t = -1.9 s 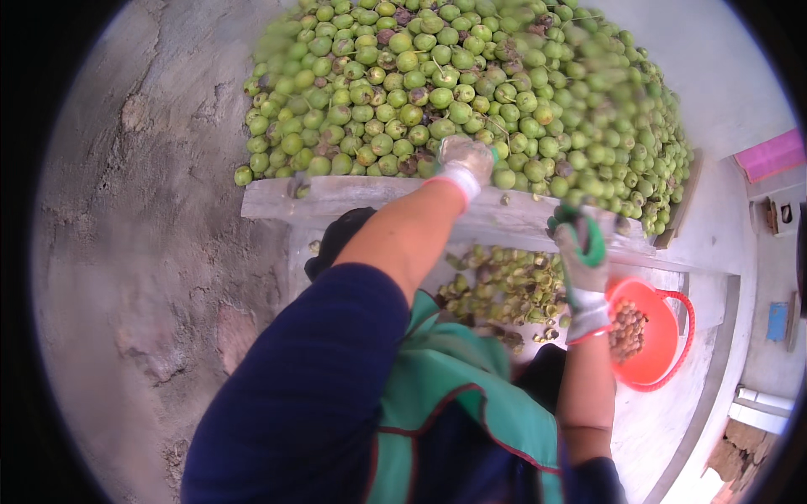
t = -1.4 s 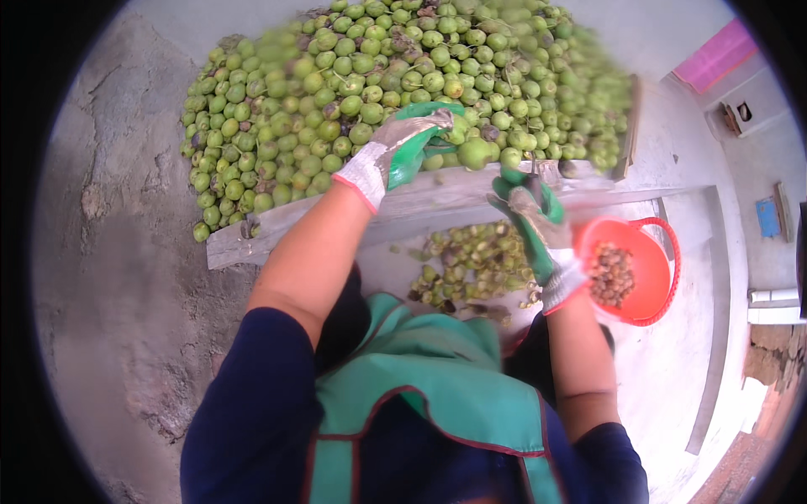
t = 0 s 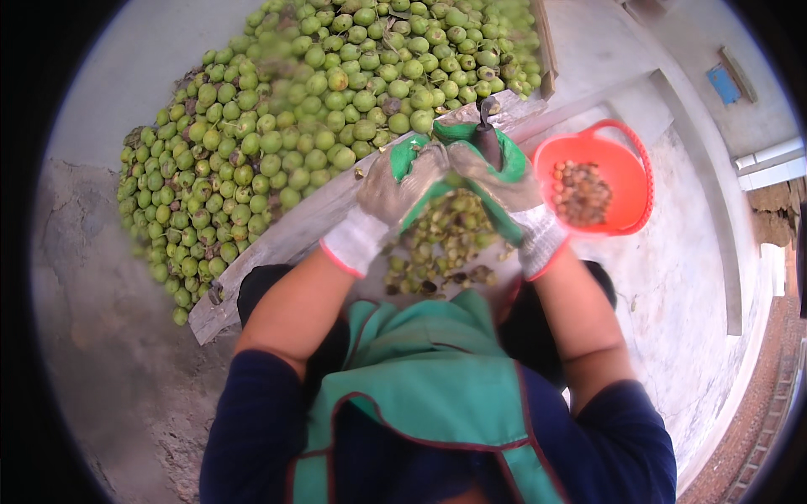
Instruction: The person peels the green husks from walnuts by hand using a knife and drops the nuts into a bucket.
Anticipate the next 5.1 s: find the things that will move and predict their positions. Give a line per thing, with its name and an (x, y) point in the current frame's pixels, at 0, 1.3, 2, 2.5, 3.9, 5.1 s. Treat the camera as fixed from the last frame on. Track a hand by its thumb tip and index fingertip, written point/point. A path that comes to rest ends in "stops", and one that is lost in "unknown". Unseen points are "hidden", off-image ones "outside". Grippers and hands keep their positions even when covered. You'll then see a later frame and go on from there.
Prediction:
small knife with dark handle: (487, 136) (437, 166) (410, 172) (411, 191) (416, 158) (416, 213)
green walnut: hidden (407, 153) (401, 162) (398, 167) (398, 159) (405, 196)
left hand: (431, 185)/(430, 157) (408, 122)/(431, 131) (400, 143)/(398, 139) (397, 127)/(417, 158) (398, 140)/(408, 125) (430, 161)/(433, 178)
right hand: (455, 150)/(445, 126) (445, 186)/(446, 166) (419, 185)/(419, 186) (410, 212)/(418, 195) (429, 167)/(419, 183) (423, 236)/(425, 212)

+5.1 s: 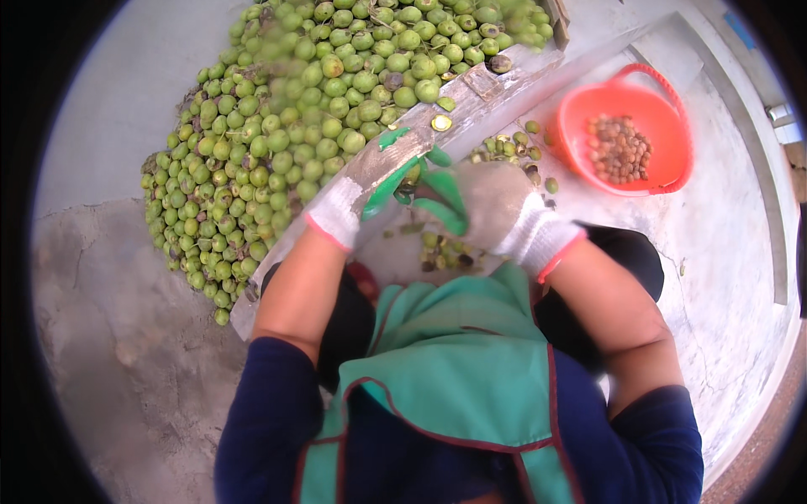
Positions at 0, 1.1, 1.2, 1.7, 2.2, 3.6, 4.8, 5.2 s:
small knife with dark handle: (422, 192) (415, 178) (431, 167) (449, 138) (428, 162) (439, 158) (428, 141) (423, 175)
green walnut: (410, 174) (381, 124) (380, 118) (401, 124) (402, 135) (403, 138) (399, 139) (408, 151)
left hand: (428, 133)/(440, 150) (365, 92)/(399, 86) (364, 93)/(398, 85) (387, 92)/(433, 107) (394, 97)/(420, 119) (394, 96)/(430, 108) (397, 103)/(429, 103) (419, 125)/(434, 124)
right hand: (433, 215)/(434, 189) (420, 197)/(420, 171) (430, 187)/(429, 159) (447, 161)/(454, 141) (431, 183)/(439, 161) (429, 177)/(437, 157) (448, 143)/(435, 173) (421, 189)/(433, 176)

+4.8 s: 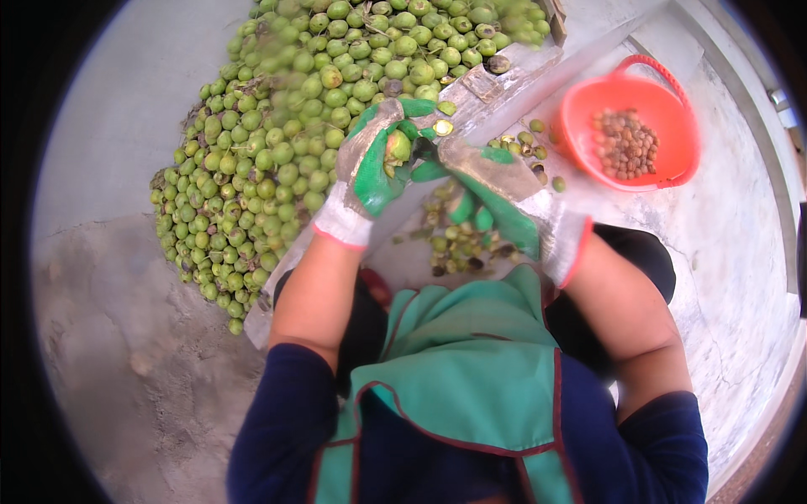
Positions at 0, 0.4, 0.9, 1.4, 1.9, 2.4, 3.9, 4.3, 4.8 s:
small knife with dark handle: (425, 149) (423, 183) (460, 144) (452, 123) (436, 172) (434, 180) (427, 163) (429, 204) (479, 135)
green walnut: (397, 147) (407, 159) (399, 150) (434, 136) (401, 151) (400, 147) (402, 165) (419, 171) (419, 165)
left hand: (393, 112)/(425, 110) (416, 133)/(432, 130) (398, 110)/(433, 113) (396, 121)/(439, 115) (391, 127)/(422, 127) (382, 118)/(416, 125) (414, 158)/(414, 137) (405, 143)/(431, 147) (409, 139)/(436, 125)
right hand: (444, 150)/(435, 180) (421, 197)/(434, 182) (440, 173)/(447, 144) (427, 159)/(436, 120) (443, 199)/(438, 159) (428, 204)/(434, 170) (451, 162)/(440, 197) (431, 221)/(444, 195) (454, 161)/(461, 138)

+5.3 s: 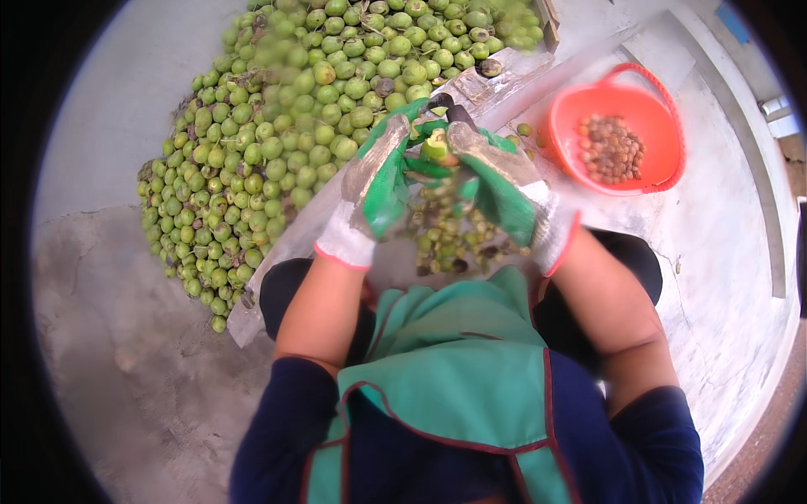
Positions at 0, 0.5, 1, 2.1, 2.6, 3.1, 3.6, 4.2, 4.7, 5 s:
small knife with dark handle: (455, 113) (438, 138) (431, 163) (423, 169) (418, 166) (417, 166) (412, 138) (436, 125) (418, 164) (421, 156)
green walnut: (436, 147) (419, 154) (399, 145) (385, 142) (402, 141) (401, 140) hidden hidden (389, 138) (405, 145)
left hand: (391, 120)/(431, 115) (397, 131)/(428, 130) (383, 126)/(412, 129) (362, 123)/(400, 117) (378, 131)/(411, 138) (381, 131)/(403, 131) (385, 137)/(379, 127) (421, 161)/(407, 141) (373, 124)/(416, 119) (394, 145)/(404, 133)
right hand: (446, 147)/(432, 153) (427, 162)/(435, 134) (434, 186)/(431, 160) (435, 194)/(435, 151) (423, 195)/(430, 155) (424, 185)/(437, 150) (423, 142)/(427, 158) (430, 140)/(441, 137) (442, 195)/(430, 138) (436, 183)/(436, 145)

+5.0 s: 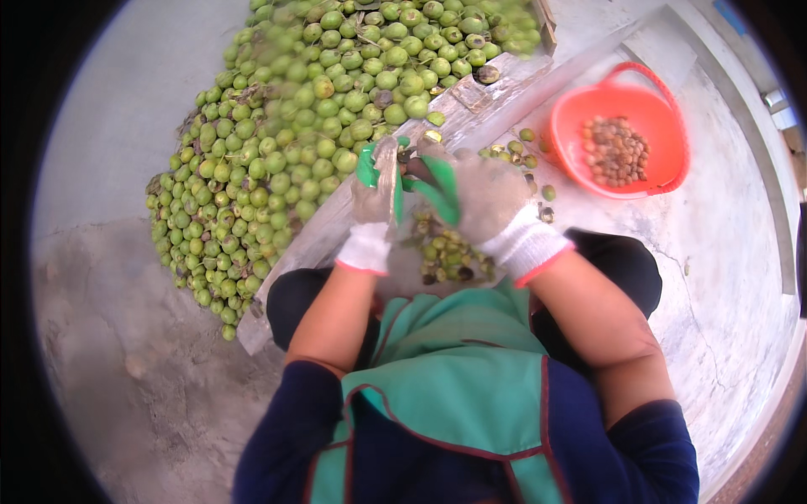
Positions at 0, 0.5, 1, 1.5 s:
small knife with dark handle: (417, 169) (432, 160) (561, 127) (548, 96)
green walnut: (402, 157) (402, 164) (480, 161) hidden
left hand: (391, 158)/(402, 145) (377, 142)/(412, 139) (476, 141)/(488, 146) (479, 125)/(489, 128)
right hand: (433, 195)/(432, 156) (427, 185)/(429, 156) (563, 147)/(568, 122) (567, 103)/(554, 99)

